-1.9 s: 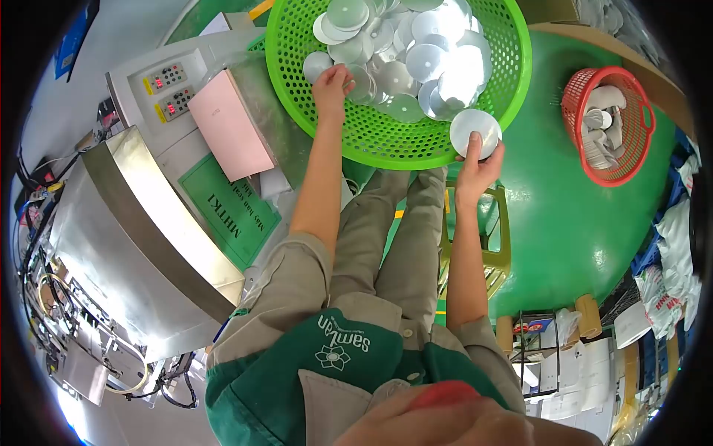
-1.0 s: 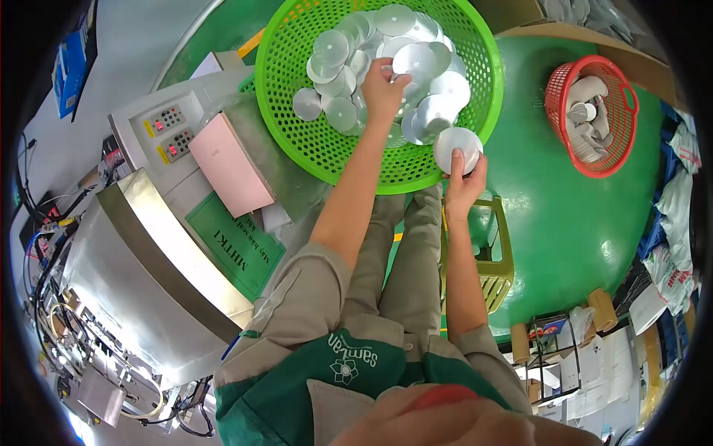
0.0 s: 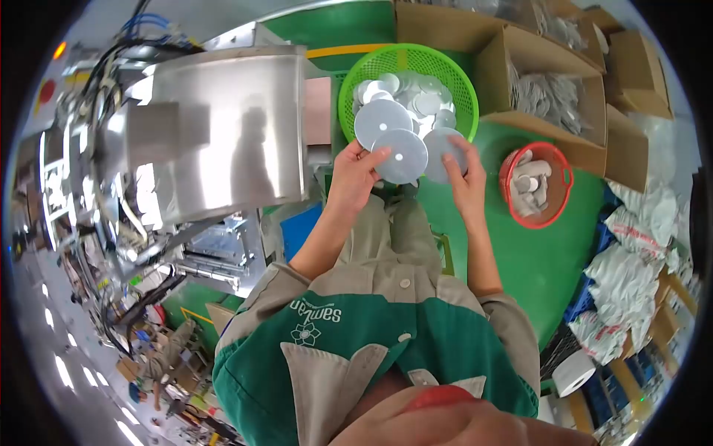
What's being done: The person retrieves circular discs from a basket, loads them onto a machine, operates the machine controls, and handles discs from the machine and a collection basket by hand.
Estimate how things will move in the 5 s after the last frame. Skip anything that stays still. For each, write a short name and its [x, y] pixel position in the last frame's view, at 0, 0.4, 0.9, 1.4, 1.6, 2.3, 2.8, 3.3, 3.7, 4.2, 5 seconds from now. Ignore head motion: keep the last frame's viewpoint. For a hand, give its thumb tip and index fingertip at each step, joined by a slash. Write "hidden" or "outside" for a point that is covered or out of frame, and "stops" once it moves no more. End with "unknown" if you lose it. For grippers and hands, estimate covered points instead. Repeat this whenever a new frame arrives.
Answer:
small stack of silver-white discs: [444, 155] [290, 277] [213, 303] [211, 308] [217, 308] [261, 295] [363, 300] [204, 314] [191, 323] [183, 307] [176, 302]
silver disc with white back: [382, 125] [229, 248] [180, 318] [173, 294] [183, 294] [275, 234] hidden hidden hidden hidden hidden
silver disc with white back: [399, 156] [262, 267] [199, 291] [194, 294] [200, 294] hidden hidden hidden hidden hidden hidden
left hand: [385, 149]/[383, 136] [229, 267]/[239, 251] [175, 317]/[169, 317] [173, 302]/[179, 296] [179, 302]/[188, 296] [265, 241]/[271, 239] [358, 185]/[365, 181] [204, 313]/[205, 293] [189, 330]/[186, 320] [181, 314]/[180, 306] [174, 310]/[172, 300]
right hand: [448, 156]/[451, 141] [277, 267]/[286, 263] [203, 300]/[213, 292] [198, 300]/[209, 296] [202, 297]/[217, 297] [255, 287]/[261, 282] [365, 299]/[365, 291] [189, 316]/[175, 302] [114, 256]/[113, 247] [121, 256]/[118, 247] [131, 248]/[128, 239]

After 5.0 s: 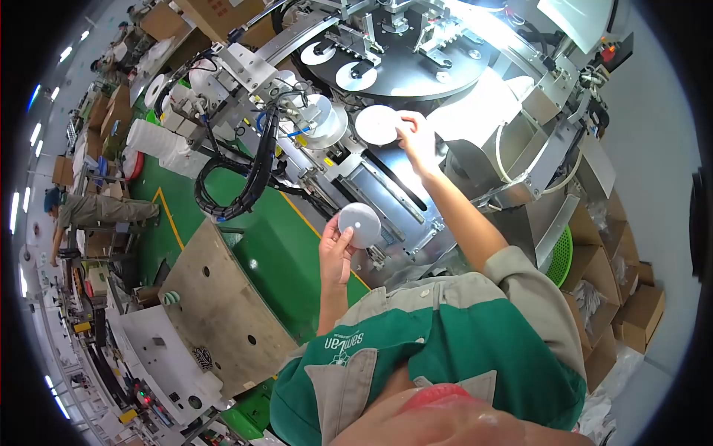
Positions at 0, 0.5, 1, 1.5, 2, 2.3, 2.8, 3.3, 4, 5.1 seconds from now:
small stack of silver-white discs: [359, 225] [396, 193] [382, 123] [369, 114] [371, 114] [379, 146] [346, 220] [376, 262] [258, 393] [160, 222]
silver disc with white back: [378, 125] [397, 187] hidden hidden hidden hidden [328, 221] [350, 305] [274, 395] [165, 236]
left hand: [349, 230]/[344, 214] [377, 187]/[380, 183] [382, 120]/[344, 85] [375, 116]/[345, 80] [376, 116]/[345, 81] [380, 144]/[342, 115] [331, 218]/[319, 211] [340, 348]/[338, 332] [267, 434]/[267, 427] [139, 252]/[133, 250]
right hand: [394, 126]/[397, 116] [423, 180]/[422, 165] [366, 61]/[379, 44] [367, 60]/[375, 43] [368, 60]/[375, 43] [365, 61]/[367, 40] [354, 208]/[346, 190] [385, 258]/[373, 233] [258, 393]/[262, 386] [159, 221]/[162, 219]

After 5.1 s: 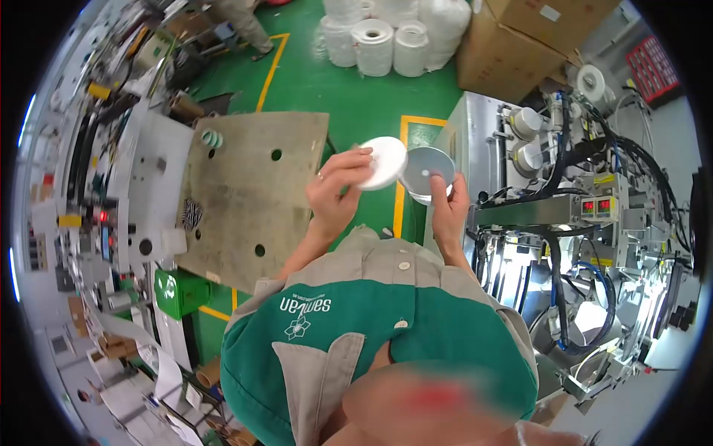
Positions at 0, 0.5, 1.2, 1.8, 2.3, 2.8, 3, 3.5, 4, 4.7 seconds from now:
small stack of silver-white discs: [428, 173] [503, 120] [519, 89] [530, 108] [523, 113] [490, 148] [480, 193] [453, 349] [591, 326] [605, 288]
silver disc with white back: [379, 163] [459, 100] [511, 112] [556, 114] [536, 121] [536, 121] hidden hidden hidden hidden
left hand: [368, 173]/[369, 167] [467, 71]/[472, 64] [524, 55]/[522, 69] [562, 82]/[569, 84] [559, 84]/[565, 82] [515, 110]/[516, 111] [500, 167]/[494, 172] [472, 354]/[462, 357] [587, 341]/[607, 320] [535, 275]/[534, 266]
right hand: [434, 176]/[433, 173] [511, 117]/[508, 120] [528, 85]/[527, 88] [538, 105]/[536, 109] [529, 112]/[527, 121] [498, 145]/[495, 155] [486, 196]/[478, 205] [446, 354]/[453, 363] [509, 419]/[511, 417] [605, 331]/[608, 326]

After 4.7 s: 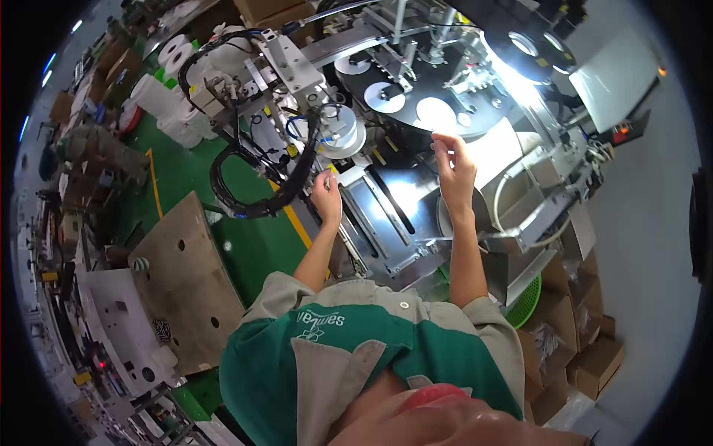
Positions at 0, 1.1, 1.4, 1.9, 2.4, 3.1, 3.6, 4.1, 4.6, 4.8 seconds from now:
small stack of silver-white discs: [436, 114] [436, 114] [436, 114] [436, 114] [436, 114] [436, 114] [436, 114] [436, 117] [412, 179] [359, 241]
left hand: [337, 176]/[332, 171] [344, 170]/[338, 157] [345, 175]/[338, 162] [344, 183]/[338, 168] [386, 137]/[385, 112] [387, 114]/[385, 94] [390, 120]/[388, 99] [443, 144]/[448, 125] [413, 181]/[414, 169] [362, 242]/[364, 233]
right hand: [438, 145]/[437, 137] [403, 127]/[401, 117] [404, 126]/[402, 116] [403, 123]/[401, 113] [398, 86]/[409, 75] [402, 77]/[417, 79] [401, 84]/[413, 82] [528, 136]/[533, 127] [636, 136]/[640, 133] [627, 135]/[630, 126]

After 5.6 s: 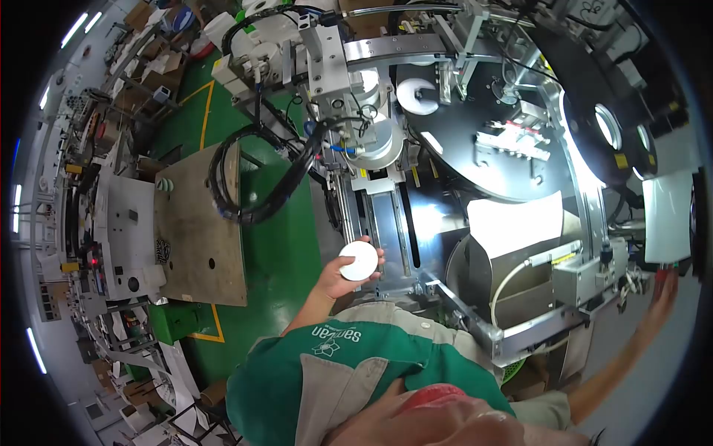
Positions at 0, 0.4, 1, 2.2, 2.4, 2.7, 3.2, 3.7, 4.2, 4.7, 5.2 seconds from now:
small stack of silver-white discs: [358, 260] [377, 247] [381, 245] [381, 243] [380, 244] [377, 244] [378, 245] stops
left hand: [352, 259]/[366, 239] [380, 241]/[392, 230] [385, 240]/[395, 229] [386, 238]/[395, 228] [385, 238]/[394, 229] [383, 239]/[392, 229] [384, 240]/[393, 229] stops

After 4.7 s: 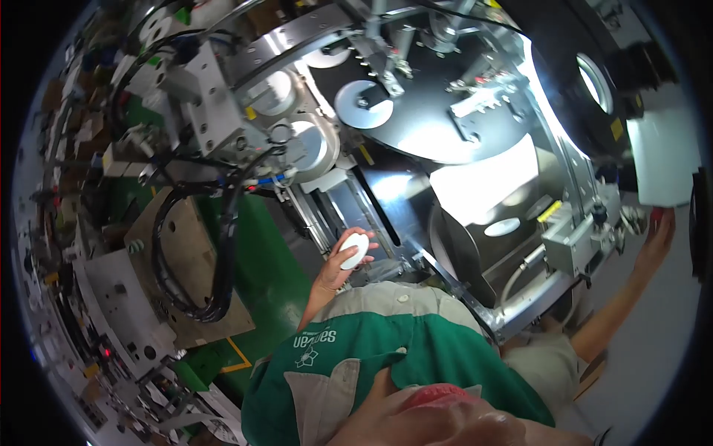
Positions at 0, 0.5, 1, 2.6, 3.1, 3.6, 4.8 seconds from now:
small stack of silver-white discs: [353, 251] [357, 252] [364, 270] [489, 390] [474, 376] [460, 363] [474, 355]
left hand: [356, 248]/[362, 232] [357, 249]/[364, 232] [369, 269]/[373, 244] [496, 376]/[511, 374] unknown

